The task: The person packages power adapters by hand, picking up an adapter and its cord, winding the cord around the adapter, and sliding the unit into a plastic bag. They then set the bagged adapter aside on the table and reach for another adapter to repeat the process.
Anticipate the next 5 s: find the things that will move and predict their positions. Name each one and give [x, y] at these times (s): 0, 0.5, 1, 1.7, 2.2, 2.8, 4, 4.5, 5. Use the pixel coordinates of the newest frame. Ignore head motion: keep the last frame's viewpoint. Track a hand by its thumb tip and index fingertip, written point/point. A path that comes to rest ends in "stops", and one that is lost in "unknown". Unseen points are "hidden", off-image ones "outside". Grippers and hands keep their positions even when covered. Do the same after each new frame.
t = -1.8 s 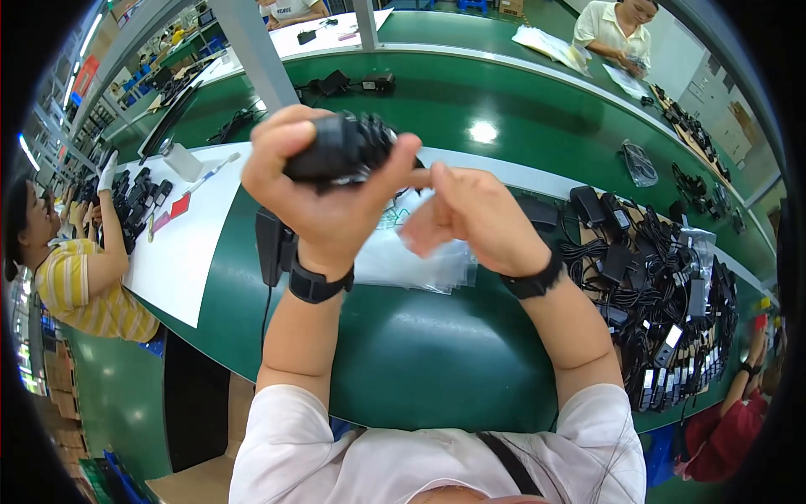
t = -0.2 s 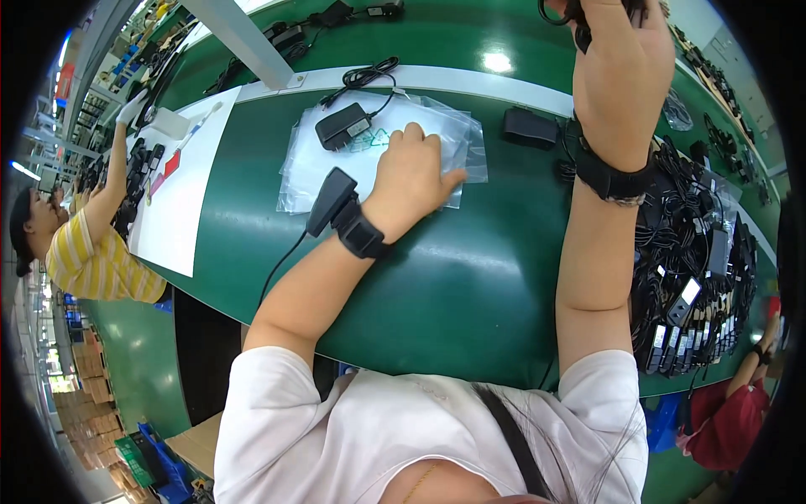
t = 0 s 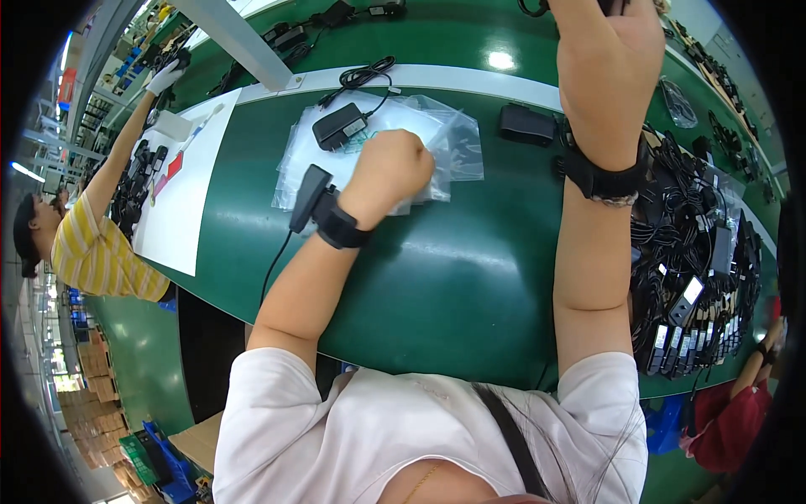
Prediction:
black power adapter with cord: [592, 6] [348, 51] [291, 137] [301, 128] [259, 95] [272, 134] [270, 146] [296, 153] [307, 169]
clear plastic bag: [384, 151] [361, 158] [281, 171] [259, 140] [252, 106] [238, 154] [254, 107] [282, 132] [287, 149]
left hand: [420, 155]/[408, 159] [371, 130]/[349, 142] [290, 106]/[292, 123] [355, 137]/[341, 144] [405, 168]/[385, 166] [313, 120]/[339, 105] [302, 134]/[302, 101] [322, 135]/[328, 127] [300, 121]/[310, 128]
right hand: outside [397, 41]/[374, 57] [344, 155]/[335, 102] [358, 157]/[364, 145] [356, 101]/[387, 49] [323, 138]/[330, 97] [346, 106]/[334, 92] [352, 121]/[345, 126] [353, 128]/[341, 133]

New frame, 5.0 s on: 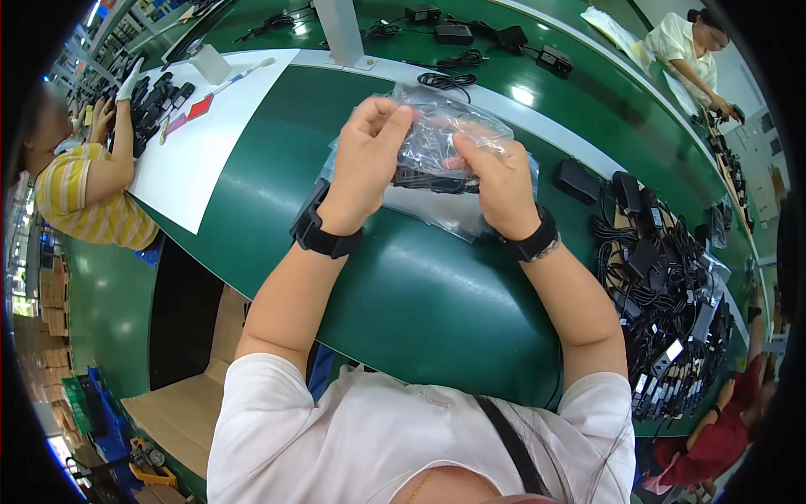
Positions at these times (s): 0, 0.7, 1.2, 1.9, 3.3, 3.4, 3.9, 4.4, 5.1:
black power adapter with cord: [435, 166] [597, 75] [701, 193] stops
clear plastic bag: [443, 141] [595, 75] [701, 193] stops
black power adapter with cord: [511, 38] [511, 38] [504, 32] [392, 23] [425, 65] [420, 64] [402, 75] [409, 112] [450, 74]
left hand: [403, 108]/[407, 119] [366, 111]/[370, 116] [363, 124]/[360, 124] [416, 10]/outside [447, 68]/[431, 46] [445, 66]/[427, 44] [445, 85]/[435, 49] [455, 123]/[438, 67] [474, 110]/[480, 76]
right hand: [460, 137]/[440, 136] [611, 89]/[609, 89] [521, 43]/[535, 31] [446, 62]/outside [503, 67]/[501, 37] [493, 76]/[494, 40] [474, 117]/[442, 56] [493, 79]/[455, 76] [463, 108]/[488, 53]

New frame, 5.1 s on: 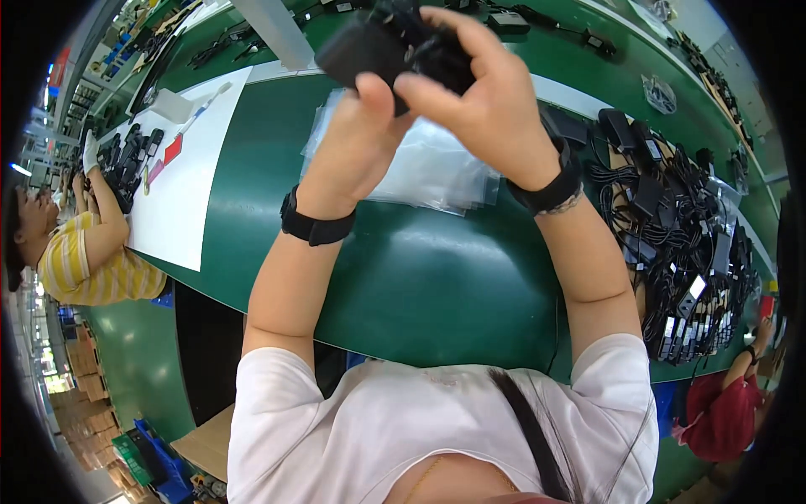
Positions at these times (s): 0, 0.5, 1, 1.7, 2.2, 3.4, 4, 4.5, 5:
black power adapter with cord: [390, 53] [620, 41] [642, 57] [445, 72] [381, 148] [403, 52] [361, 83] [337, 114] [310, 117]
clear plastic bag: [422, 164] [422, 164] [435, 145] [429, 159] [372, 163] [442, 69] [407, 101] [382, 130] [367, 86]
left hand: [412, 86]/[420, 46] [456, 160]/[439, 154] [428, 131]/[411, 136] [442, 136]/[412, 143] [405, 99]/[394, 108] outside [416, 108]/[427, 90] [399, 131]/[401, 103] [377, 118]/[381, 90]
right hand: [405, 86]/[417, 21] outside outside [466, 72]/[458, 70] [426, 162]/[415, 123] [438, 78]/[452, 43] [421, 112]/[424, 58] [419, 123]/[411, 78] [462, 75]/[479, 30]

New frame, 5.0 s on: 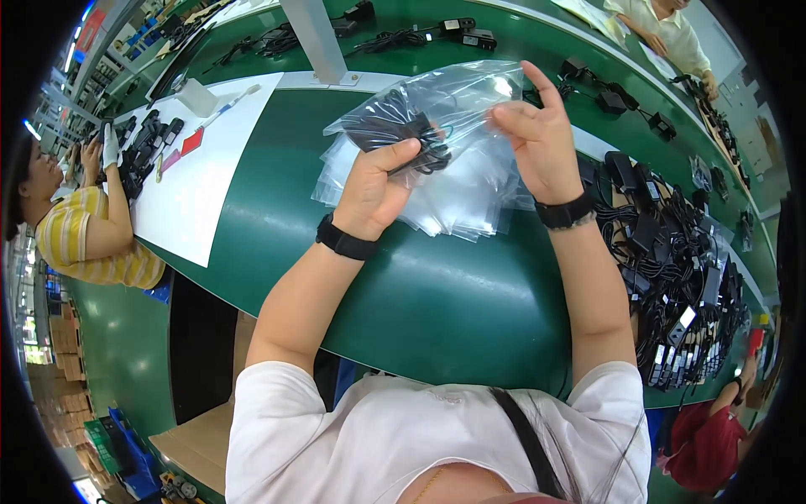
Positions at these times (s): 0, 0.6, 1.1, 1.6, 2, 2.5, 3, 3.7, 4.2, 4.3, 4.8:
black power adapter with cord: [395, 131] [445, 129] [431, 168] [422, 163] [480, 104] [561, 65] [602, 89] stops
clear plastic bag: [431, 113] [491, 99] [427, 140] [421, 153] [477, 96] [562, 61] [599, 85] stops
black power adapter with cord: [458, 25] [458, 25] [458, 25] [458, 25] [458, 25] [458, 25] [478, 25] [372, 72] [417, 122] [435, 126] [443, 125]
left hand: [418, 142]/[422, 117] [445, 143]/[405, 94] [397, 120]/[402, 148] [405, 120]/[412, 127] [372, 113]/[383, 117] [345, 124]/[352, 122] [365, 138]/[366, 134] [321, 39]/[356, 34] [440, 106]/[428, 87] [466, 114]/[445, 90] [474, 151]/[449, 111]
right hand: [495, 114]/[512, 74] [478, 125]/[466, 118] [455, 139]/[432, 143] [461, 180]/[445, 156] [506, 103]/[493, 93] [551, 70]/[555, 65] [492, 30]/[502, 37] [496, 163]/[455, 120] [514, 96]/[481, 76] [506, 105]/[472, 85] [469, 140]/[473, 86]

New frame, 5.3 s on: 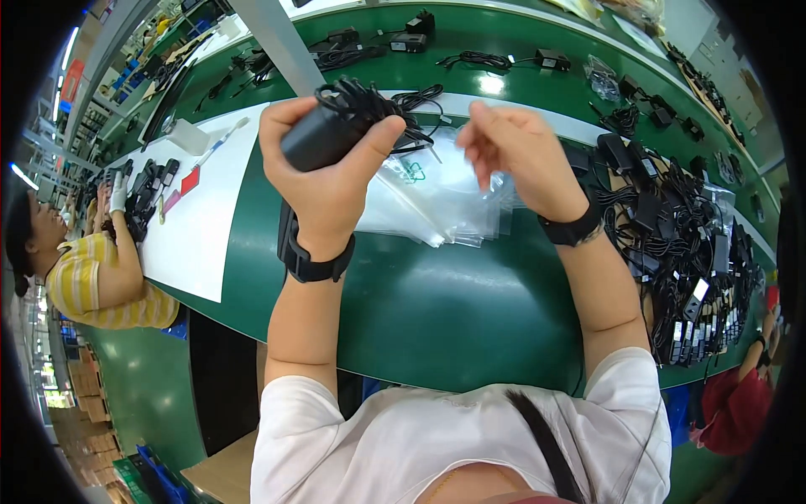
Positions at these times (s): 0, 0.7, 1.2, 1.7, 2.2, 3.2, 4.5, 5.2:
black power adapter with cord: [332, 129] [420, 128] [492, 123] [505, 113] [565, 96] [450, 122] [473, 158] [499, 113]
clear plastic bag: hidden hidden [465, 198] [465, 198] [452, 188] [435, 194] [370, 120] [471, 100]
left hand: [406, 128]/[332, 101] [444, 122]/[388, 103] [498, 142]/[484, 113] [493, 188]/[476, 166] [453, 198]/[441, 201] [432, 165]/[423, 171] [460, 133]/[446, 135] [514, 190]/[496, 161]
right hand: [475, 108]/[456, 131] [440, 159]/[434, 95] [508, 105]/[507, 52] [489, 138]/[485, 70] [500, 109]/[520, 60] [500, 98]/[469, 111] [453, 171]/[464, 130] [469, 116]/[471, 107]

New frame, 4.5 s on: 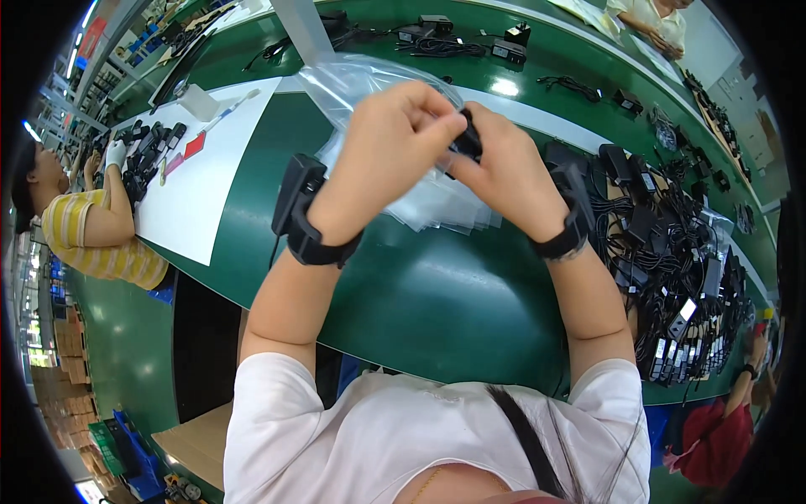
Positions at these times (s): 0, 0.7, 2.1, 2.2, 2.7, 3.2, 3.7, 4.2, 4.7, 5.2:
black power adapter with cord: [458, 134] [470, 91] [396, 145] [374, 135] [372, 133] [413, 126] [412, 157] [424, 161] [594, 75] hidden
clear plastic bag: [371, 98] [472, 90] [426, 143] [405, 118] [408, 99] [454, 93] [416, 130] [424, 149] [592, 74] hidden
left hand: [455, 118]/[442, 119] [503, 178]/[488, 149] [418, 153]/[414, 128] [399, 145]/[393, 121] [395, 142]/[387, 111] [421, 148]/[406, 107] [391, 131]/[393, 136] [383, 128]/[380, 146] [351, 115]/[348, 112] [348, 122]/[343, 118]
right hand: [446, 155]/[461, 117] [468, 104]/[472, 98] [447, 144]/[438, 112] [485, 101]/[479, 76] [518, 87]/[524, 46] [465, 108]/[445, 113] [438, 125]/[415, 127] [443, 134]/[421, 122] [607, 80]/[596, 69] [571, 58]/[583, 61]

